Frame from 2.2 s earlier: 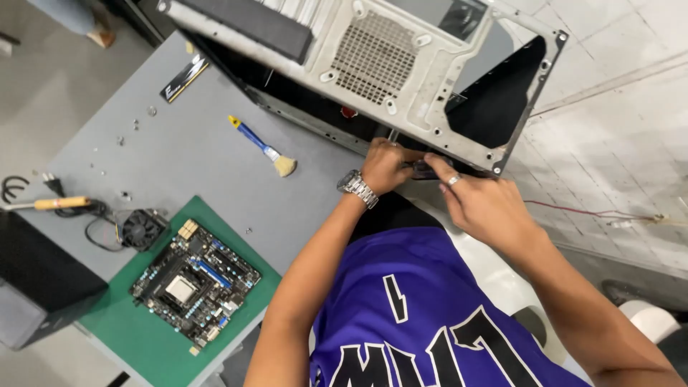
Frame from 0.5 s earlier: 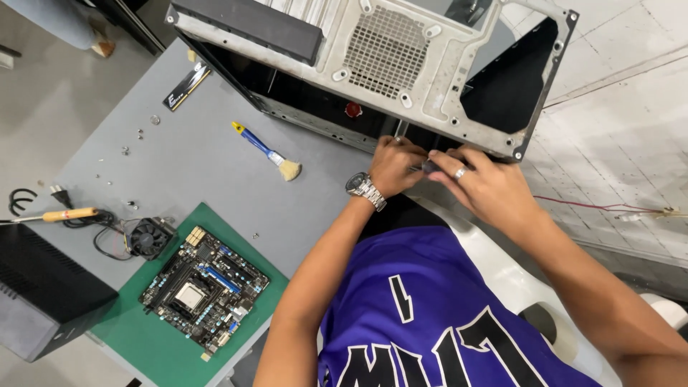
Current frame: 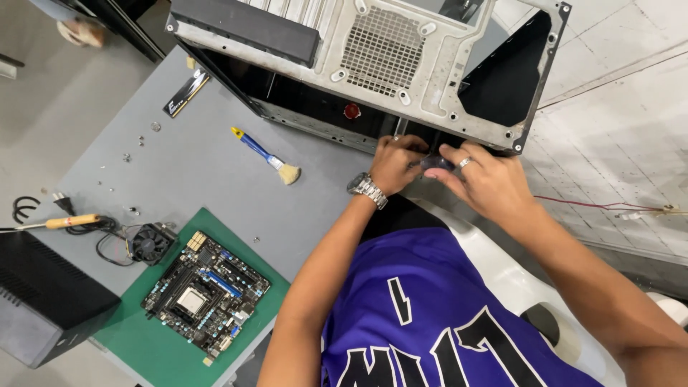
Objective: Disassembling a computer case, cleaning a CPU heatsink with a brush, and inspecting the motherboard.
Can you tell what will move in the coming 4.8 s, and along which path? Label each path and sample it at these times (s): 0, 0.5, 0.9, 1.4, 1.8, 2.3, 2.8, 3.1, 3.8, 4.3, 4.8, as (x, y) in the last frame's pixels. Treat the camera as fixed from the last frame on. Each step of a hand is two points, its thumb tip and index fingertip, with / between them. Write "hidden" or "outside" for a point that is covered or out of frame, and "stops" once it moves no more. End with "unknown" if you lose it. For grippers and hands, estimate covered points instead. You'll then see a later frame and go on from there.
long screwdriver with dark translucent handle: (431, 163) (430, 161) (425, 160) (427, 160) (431, 156) (438, 149) (430, 157) (442, 153) (440, 150) (439, 150) (437, 156)
left hand: (427, 167)/(428, 162) (425, 166)/(429, 159) (423, 165)/(424, 162) (421, 164)/(422, 163) (421, 161)/(422, 160) (425, 158)/(425, 155) (424, 162)/(424, 157) (435, 155)/(433, 152) (442, 155)/(440, 136) (272, 241)/(255, 238) (262, 236)/(260, 233)
right hand: (433, 171)/(437, 150) (429, 176)/(436, 140) (445, 170)/(436, 147) (435, 171)/(430, 137) (436, 165)/(430, 135) (441, 165)/(423, 143) (437, 172)/(424, 135) (437, 159)/(449, 141) (454, 147)/(456, 128) (449, 154)/(454, 137) (443, 162)/(453, 143)

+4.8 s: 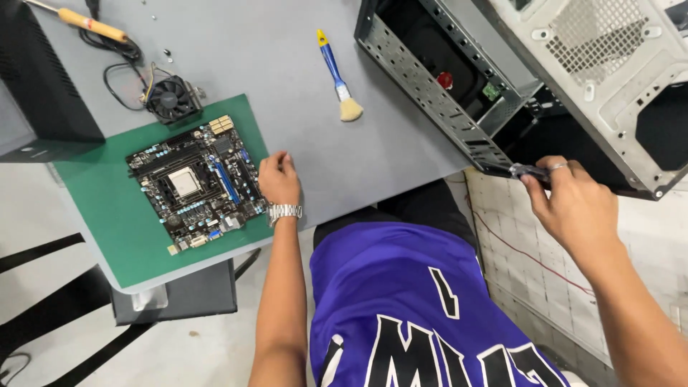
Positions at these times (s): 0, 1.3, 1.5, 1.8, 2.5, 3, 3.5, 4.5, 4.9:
long screwdriver with dark translucent handle: (521, 171) (470, 173) (475, 174) (476, 155) (473, 132) (466, 101) (458, 81) stops
small screw: (285, 157) (387, 132) (406, 124) (430, 114) (430, 109) hidden hidden hidden hidden
left hand: (286, 157)/(285, 154) (380, 133)/(387, 133) (397, 129)/(405, 125) (425, 128)/(428, 128) (427, 125)/(430, 128) (416, 129)/(415, 124) (443, 100)/(446, 78) (469, 88)/(466, 58) (459, 99)/(472, 43)
right hand: (527, 179)/(545, 166) (514, 192)/(525, 194) (504, 200)/(521, 199) (484, 173)/(498, 171) (483, 148)/(498, 143) (479, 116)/(487, 89) (461, 92)/(472, 47) (453, 93)/(456, 62) (462, 85)/(468, 48)

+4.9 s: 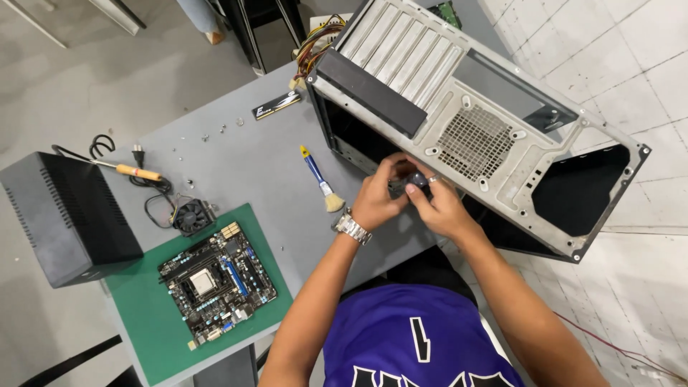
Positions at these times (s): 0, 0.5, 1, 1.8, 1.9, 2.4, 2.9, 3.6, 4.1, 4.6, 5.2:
long screwdriver with dark translucent handle: (406, 184) (405, 183) (409, 179) (407, 179) (410, 176) (420, 178) (426, 180) (416, 177) (422, 214) (431, 234) (423, 235)
small screw: (282, 246) (282, 246) (282, 246) (282, 246) (282, 246) (282, 246) (282, 246) (282, 246) hidden hidden (338, 229)
left hand: (411, 194)/(409, 153) (409, 199)/(408, 168) (403, 195)/(408, 165) (411, 193)/(407, 157) (408, 190)/(404, 158) (406, 194)/(404, 171) (417, 189)/(416, 176) (309, 244)/(307, 233) (287, 250)/(287, 247) (326, 231)/(324, 227) (335, 230)/(340, 223)
right hand: (408, 185)/(407, 157) (397, 187)/(401, 165) (391, 188)/(408, 168) (396, 184)/(403, 160) (392, 195)/(413, 172) (398, 176)/(413, 171) (411, 182)/(422, 164) (404, 173)/(426, 163) (406, 215)/(412, 209) (444, 235)/(442, 226) (438, 238)/(436, 225)

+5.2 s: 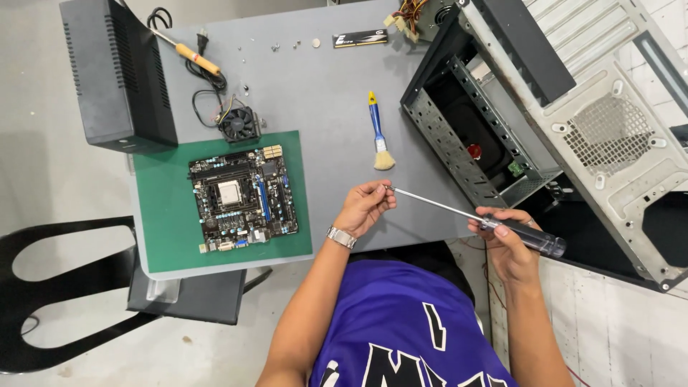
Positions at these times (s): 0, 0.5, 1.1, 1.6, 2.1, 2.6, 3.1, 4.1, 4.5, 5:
long screwdriver with dark translucent handle: (480, 220) (477, 219) (482, 212) (464, 141) (448, 114) (449, 106) (454, 84) (456, 92) (452, 92) (448, 95)
left hand: (384, 188)/(390, 183) (384, 187)/(390, 185) (395, 183)/(396, 177) (435, 160)/(433, 148) (441, 173)/(444, 162) (429, 169)/(433, 159) (473, 84)/(459, 61) (469, 88)/(474, 63) (465, 89)/(466, 76) (463, 95)/(467, 88)
right hand: (498, 228)/(498, 215) (488, 228)/(491, 214) (499, 210)/(495, 205) (453, 143)/(469, 133) (441, 116)/(448, 111) (438, 108)/(451, 101) (433, 95)/(444, 83) (423, 103)/(428, 90) (428, 102)/(432, 91) (426, 98)/(429, 87)

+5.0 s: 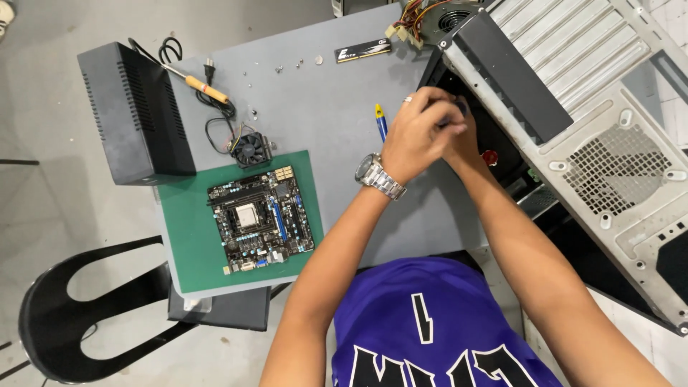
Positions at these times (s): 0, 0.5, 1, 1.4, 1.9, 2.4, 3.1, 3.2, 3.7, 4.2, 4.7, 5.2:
long screwdriver with dark translucent handle: (448, 113) (438, 115) (447, 114) (441, 113) (444, 115) (441, 119) (438, 112) (443, 114) (451, 111) (448, 107) (453, 102) (399, 154)
left hand: (459, 122)/(461, 116) (455, 116)/(447, 107) (462, 119)/(458, 102) (454, 113)/(457, 105) (463, 121)/(457, 103) (464, 122)/(453, 98) (380, 169)/(377, 165) (372, 182)/(361, 168) (366, 196)/(347, 176) stops
right hand: (429, 110)/(432, 98) (432, 113)/(433, 101) (436, 108)/(435, 98) (447, 106)/(449, 93) (435, 116)/(439, 111) (430, 109)/(440, 103) (420, 120)/(436, 115) (422, 122)/(438, 114) (424, 111)/(432, 112) (434, 112)/(441, 109) (440, 108)/(447, 115) (397, 166)/(407, 175)

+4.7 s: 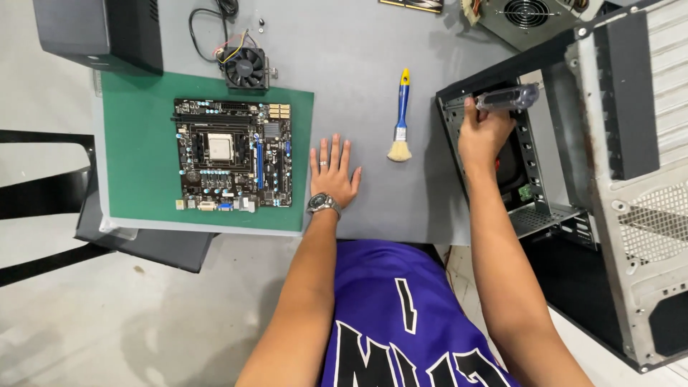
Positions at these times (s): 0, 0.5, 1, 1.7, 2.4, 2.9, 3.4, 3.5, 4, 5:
long screwdriver with dark translucent handle: (490, 102) (415, 137) (349, 85) stops
open metal computer case: (591, 177) (591, 177) (591, 177) (619, 190) (657, 273) outside (676, 206) stops
coiled black cable: hidden hidden hidden hidden (617, 35) (617, 35) (617, 35) (617, 35) (617, 35) (538, 79)
left hand: (361, 167)/(348, 141) (362, 167)/(351, 140) (358, 179)/(339, 145) (357, 180)/(340, 148) (358, 182)/(341, 148) (358, 179)/(341, 145) (361, 182)/(345, 150) (361, 182)/(344, 149) (361, 179)/(344, 148) (372, 195)/(327, 168)
right hand: (471, 103)/(476, 113) (405, 149)/(410, 161) (377, 154)/(372, 143) outside/(663, 195) outside outside (488, 142)/(493, 132) (506, 109)/(520, 90) (541, 74)/(572, 56) (541, 82)/(549, 76)

